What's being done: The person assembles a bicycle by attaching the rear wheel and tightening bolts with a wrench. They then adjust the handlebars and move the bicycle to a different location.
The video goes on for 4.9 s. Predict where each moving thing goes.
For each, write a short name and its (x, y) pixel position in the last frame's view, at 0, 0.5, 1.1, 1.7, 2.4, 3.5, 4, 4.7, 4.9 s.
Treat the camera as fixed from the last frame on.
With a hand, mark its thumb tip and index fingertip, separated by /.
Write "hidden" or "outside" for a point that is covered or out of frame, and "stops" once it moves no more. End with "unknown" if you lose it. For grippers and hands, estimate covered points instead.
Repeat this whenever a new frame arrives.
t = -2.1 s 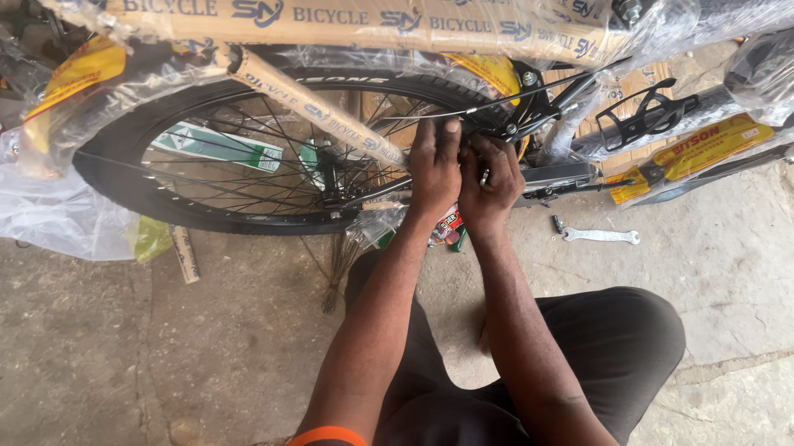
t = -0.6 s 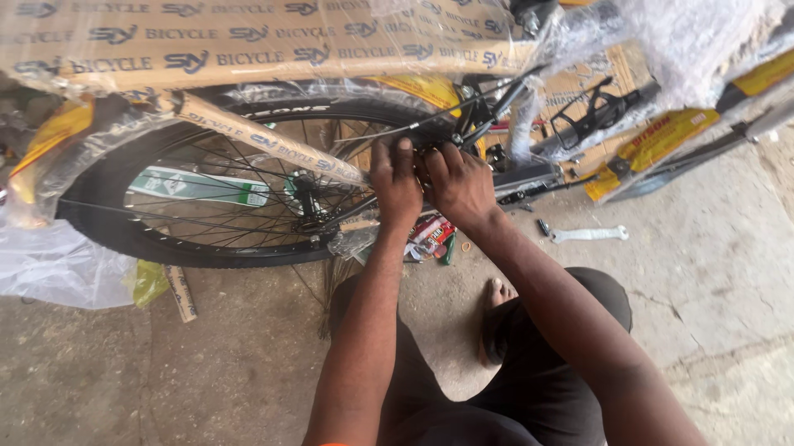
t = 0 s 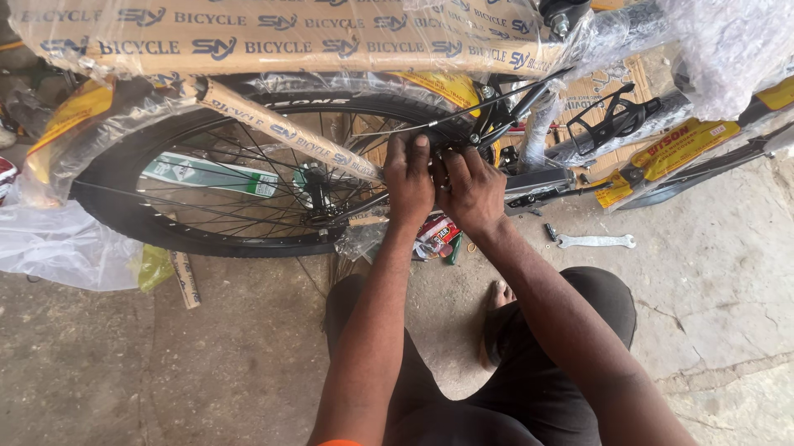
left hand: (420, 138)/(424, 135) (421, 137)/(424, 130) (419, 130)/(423, 129) (423, 133)/(421, 130) (417, 130)/(421, 127) (427, 126)/(428, 120) stops

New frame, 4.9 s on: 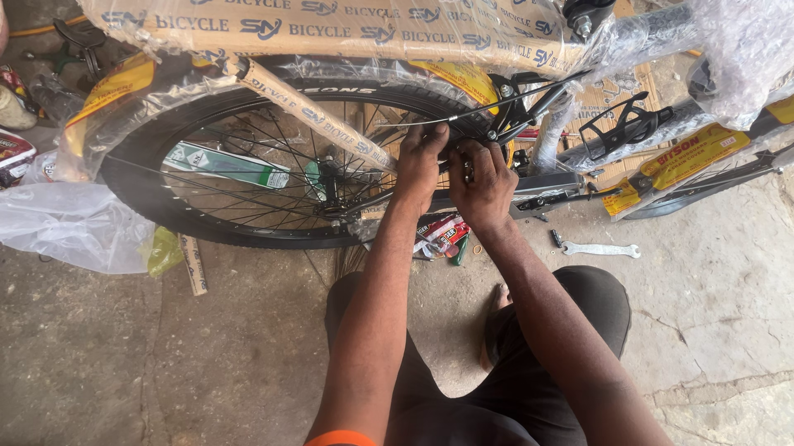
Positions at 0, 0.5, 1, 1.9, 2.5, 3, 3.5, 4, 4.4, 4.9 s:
left hand: (445, 126)/(446, 117) (443, 126)/(447, 121) (441, 126)/(440, 110) (439, 127)/(439, 115) (439, 127)/(440, 119) (437, 126)/(441, 122) (435, 129)/(439, 119) (435, 130)/(442, 143) (435, 130)/(446, 123) (434, 128)/(445, 125)
right hand: (455, 152)/(463, 147) (458, 147)/(464, 148) (455, 154)/(465, 152) (445, 159)/(464, 162) (449, 148)/(461, 154) (444, 151)/(461, 164) (444, 153)/(457, 161) (449, 157)/(458, 159) (480, 170)/(481, 166) (442, 243)/(434, 233)

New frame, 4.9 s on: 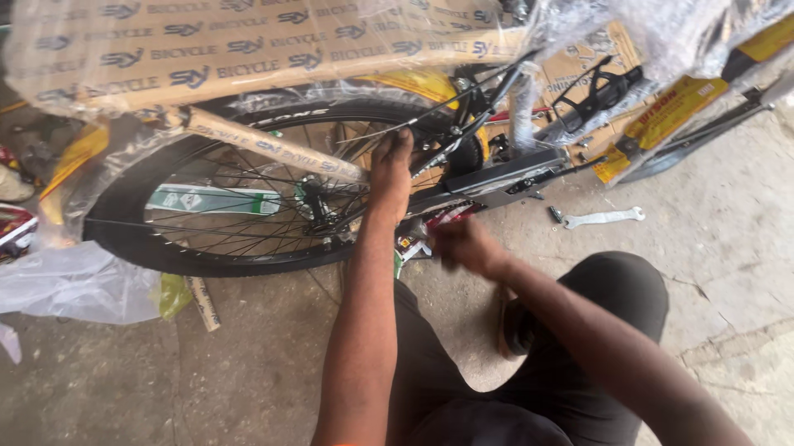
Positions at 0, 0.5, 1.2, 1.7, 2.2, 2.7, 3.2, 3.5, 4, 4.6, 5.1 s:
small silver wrench: hidden (432, 164) (442, 180) (445, 150) (439, 146) (446, 153) (443, 151) (445, 152) (440, 160) (432, 164) (433, 162)
left hand: (406, 130)/(418, 124) (407, 133)/(418, 128) (409, 129)/(423, 133) (411, 130)/(418, 124) (411, 130)/(424, 131) (411, 130)/(424, 132) (407, 144)/(416, 156) (405, 137)/(419, 138) (406, 137)/(417, 155) stops
right hand: (437, 241)/(428, 232) (442, 176)/(443, 179) (449, 190)/(447, 176) (457, 155)/(462, 146) (450, 142)/(468, 132) (467, 145)/(478, 159) (463, 154)/(467, 151) (466, 153)/(470, 150) (461, 160)/(458, 164) (443, 175)/(444, 177) (445, 172)/(447, 179)

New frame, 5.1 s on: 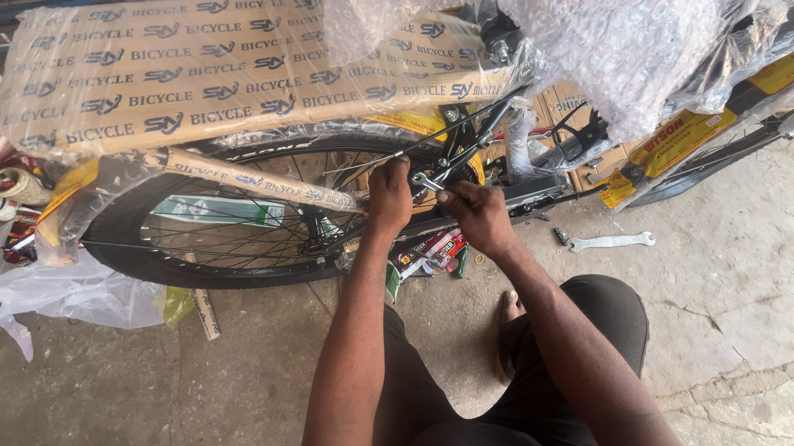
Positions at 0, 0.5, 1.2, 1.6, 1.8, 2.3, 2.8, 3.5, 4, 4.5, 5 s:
small silver wrench: (431, 185) (426, 185) hidden hidden hidden hidden hidden (457, 181) (452, 182) (427, 180) (434, 176)
left hand: (402, 159)/(414, 179) (393, 161)/(408, 179) (425, 193)/(414, 179) (426, 184)/(416, 172) (430, 179)/(419, 172) (438, 190)/(425, 178) (435, 185)/(424, 177) (426, 189)/(414, 177) (402, 176)/(408, 178) (401, 151)/(414, 152) (401, 155)/(405, 145)
right hand: (442, 195)/(445, 201) (437, 194)/(441, 211) (421, 240)/(421, 236) (411, 254)/(403, 229) (409, 246)/(404, 213) (359, 263)/(360, 248) (420, 291)/(428, 287) (470, 194)/(470, 183) (466, 195)/(464, 189) (438, 190)/(436, 195) (446, 184)/(455, 187)

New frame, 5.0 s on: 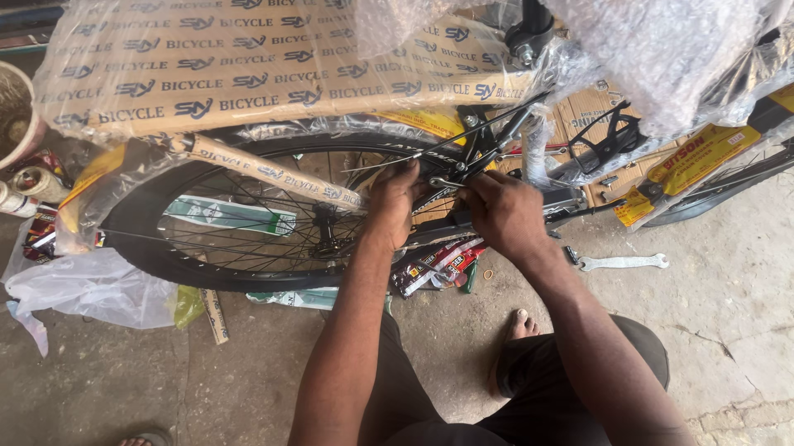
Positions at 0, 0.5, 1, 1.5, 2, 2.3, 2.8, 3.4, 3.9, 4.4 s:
left hand: (416, 163)/(419, 153) (417, 162)/(424, 157) (417, 163)/(424, 154) (416, 164)/(423, 154) (416, 164)/(425, 159) (416, 168)/(425, 162) (416, 175)/(422, 175) (417, 164)/(427, 185) (428, 163)/(429, 187) (431, 166)/(428, 192)
right hand: (460, 192)/(469, 196) (477, 197)/(474, 194) (468, 197)/(472, 191) (463, 192)/(468, 185) (466, 189)/(473, 186) (458, 199)/(464, 220) (453, 200)/(458, 221) (464, 189)/(471, 184) (462, 193)/(469, 190) (463, 188)/(473, 196)

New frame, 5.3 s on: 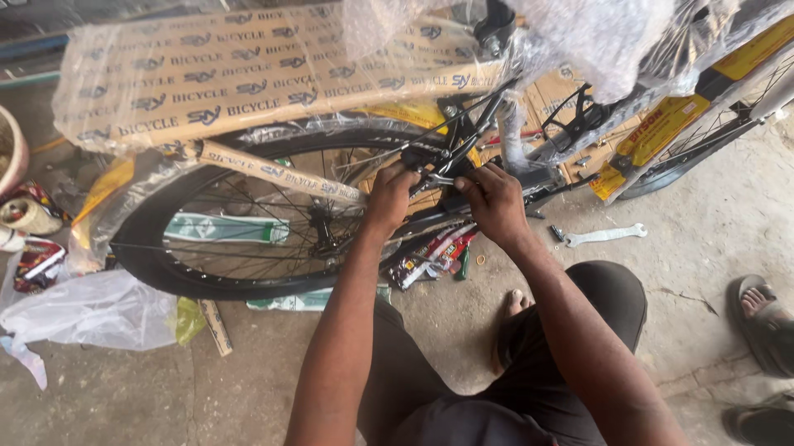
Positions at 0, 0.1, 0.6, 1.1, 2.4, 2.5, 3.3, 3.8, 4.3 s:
left hand: (416, 172)/(424, 179) (409, 156)/(426, 166) (409, 147)/(426, 168) (415, 150)/(426, 158) (420, 151)/(432, 161) (418, 155)/(429, 158) (420, 164)/(432, 168) (420, 156)/(434, 157) (419, 151)/(431, 155)
right hand: (458, 181)/(466, 184) (461, 179)/(468, 180) (452, 173)/(458, 164) (451, 172)/(461, 164) (447, 168)/(466, 164) (447, 170)/(470, 167) (449, 179)/(468, 191) (452, 182)/(464, 191) (454, 166)/(468, 167)

